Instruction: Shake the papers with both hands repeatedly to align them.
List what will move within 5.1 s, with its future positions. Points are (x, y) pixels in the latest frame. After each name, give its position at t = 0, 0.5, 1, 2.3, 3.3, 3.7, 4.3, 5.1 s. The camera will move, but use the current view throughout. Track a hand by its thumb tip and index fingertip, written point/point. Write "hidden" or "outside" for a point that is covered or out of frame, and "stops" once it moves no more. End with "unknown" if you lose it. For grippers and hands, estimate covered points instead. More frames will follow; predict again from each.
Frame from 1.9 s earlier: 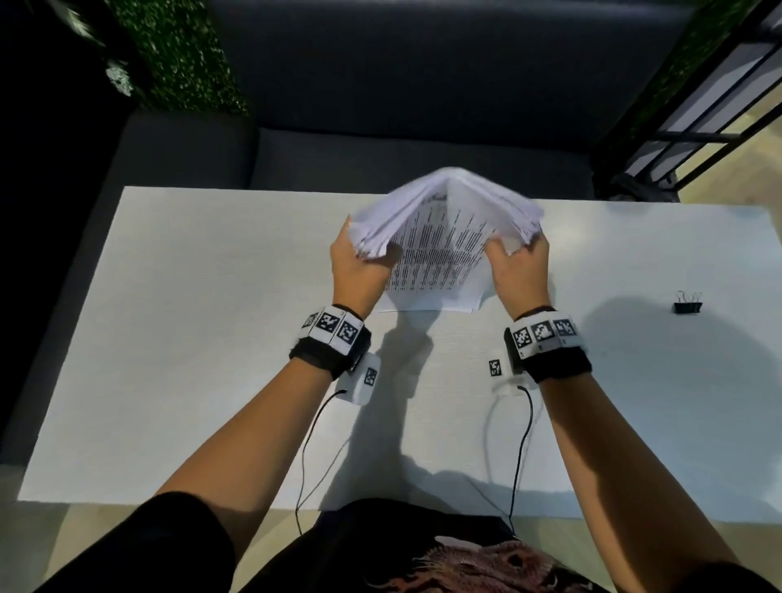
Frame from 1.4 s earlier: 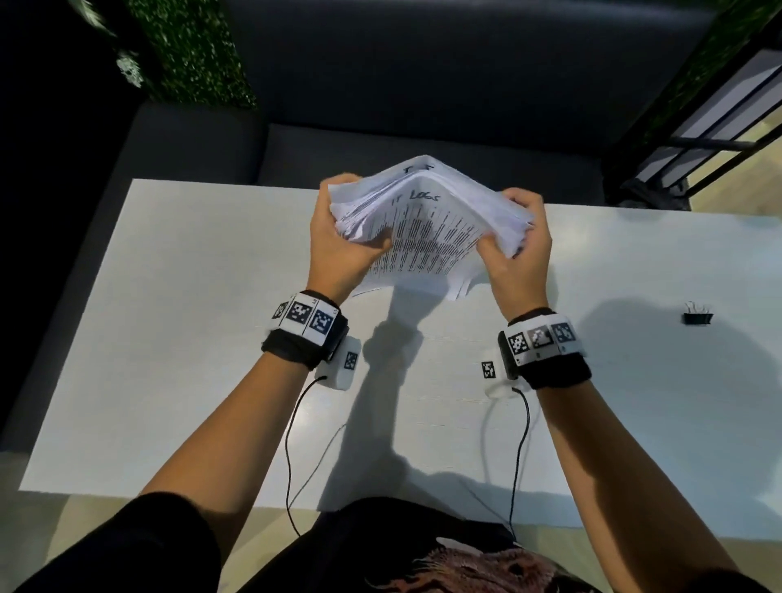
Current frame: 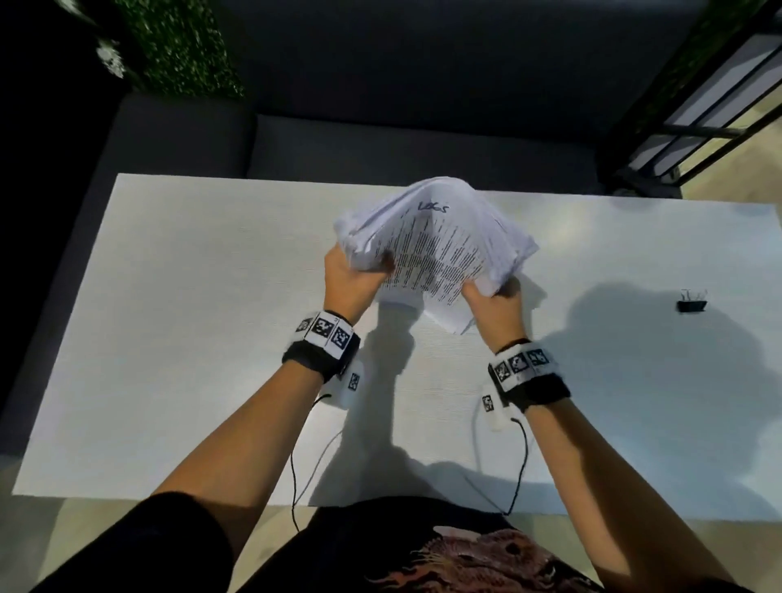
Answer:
stack of printed white papers: (434, 248) (437, 259) (406, 243) (433, 258) (436, 259) (462, 262) (475, 212) (445, 236)
left hand: (393, 263)/(382, 238) (389, 264)/(389, 239) (371, 262)/(364, 263) (372, 292)/(359, 264) (365, 295)/(353, 273) (434, 253)/(423, 244) (421, 218)/(415, 195) (385, 234)/(374, 192)
right hand: (469, 285)/(472, 286) (484, 257)/(485, 270) (512, 305)/(478, 308) (504, 300)/(512, 286) (517, 237)/(507, 219) (510, 215)/(495, 208) (520, 223)/(542, 201) (498, 232)/(521, 197)

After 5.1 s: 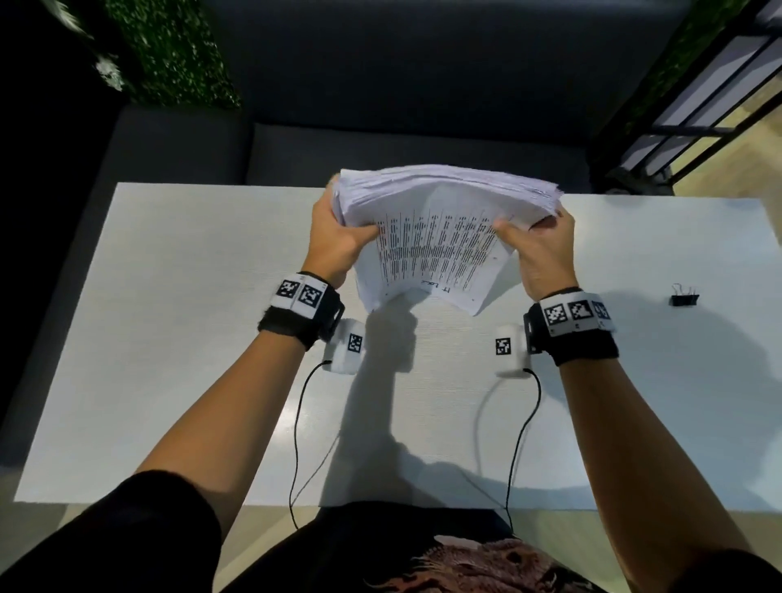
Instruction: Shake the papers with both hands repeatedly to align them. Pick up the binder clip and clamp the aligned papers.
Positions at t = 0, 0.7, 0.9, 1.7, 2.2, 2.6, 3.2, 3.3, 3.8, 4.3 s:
stack of printed white papers: (437, 234) (440, 210) (437, 232) (434, 233) (432, 239) (428, 240) (440, 357) stops
left hand: (379, 233)/(368, 193) (381, 208)/(358, 163) (380, 221)/(367, 192) (384, 234)/(368, 190) (380, 247)/(366, 205) (380, 246)/(365, 205) (402, 321)/(394, 290) (404, 328)/(396, 299) (419, 313)/(417, 293) (411, 318)/(408, 298)
right hand: (489, 228)/(510, 194) (499, 218)/(518, 185) (501, 235)/(509, 205) (487, 239)/(507, 208) (483, 248)/(498, 239) (477, 251)/(492, 243) (480, 329)/(482, 299) (480, 334)/(481, 306) (521, 321)/(527, 306) (696, 300)/(688, 294)

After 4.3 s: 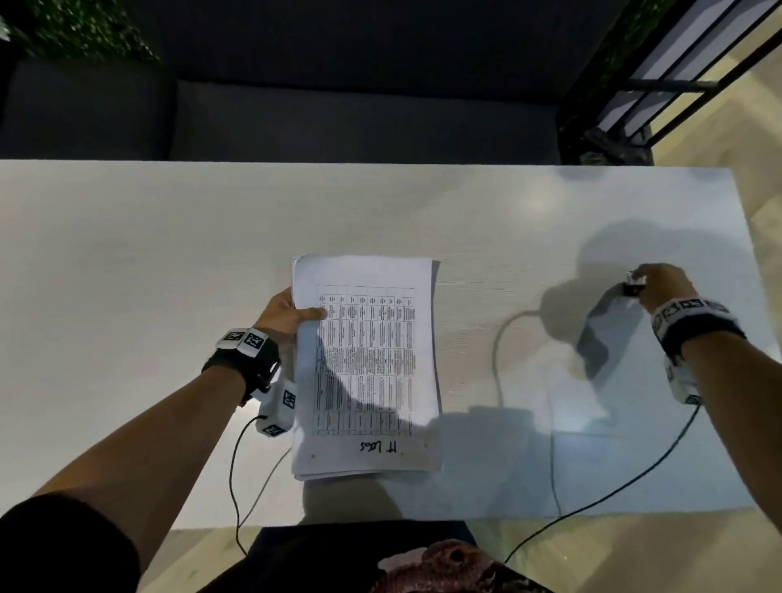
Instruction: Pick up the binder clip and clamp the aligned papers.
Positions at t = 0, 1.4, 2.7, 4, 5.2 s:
stack of printed white papers: (365, 362) (366, 364) (354, 363) (358, 348) (524, 319)
black binder clip: (633, 287) (359, 253) (345, 260) (345, 248) (520, 223)
left hand: (327, 317)/(326, 293) (333, 271)/(334, 261) (337, 277)/(337, 269) (323, 271)/(323, 267) (468, 320)/(461, 299)
right hand: (646, 289)/(638, 281) (375, 256)/(381, 247) (363, 261)/(373, 257) (348, 268)/(346, 228) (555, 312)/(572, 307)

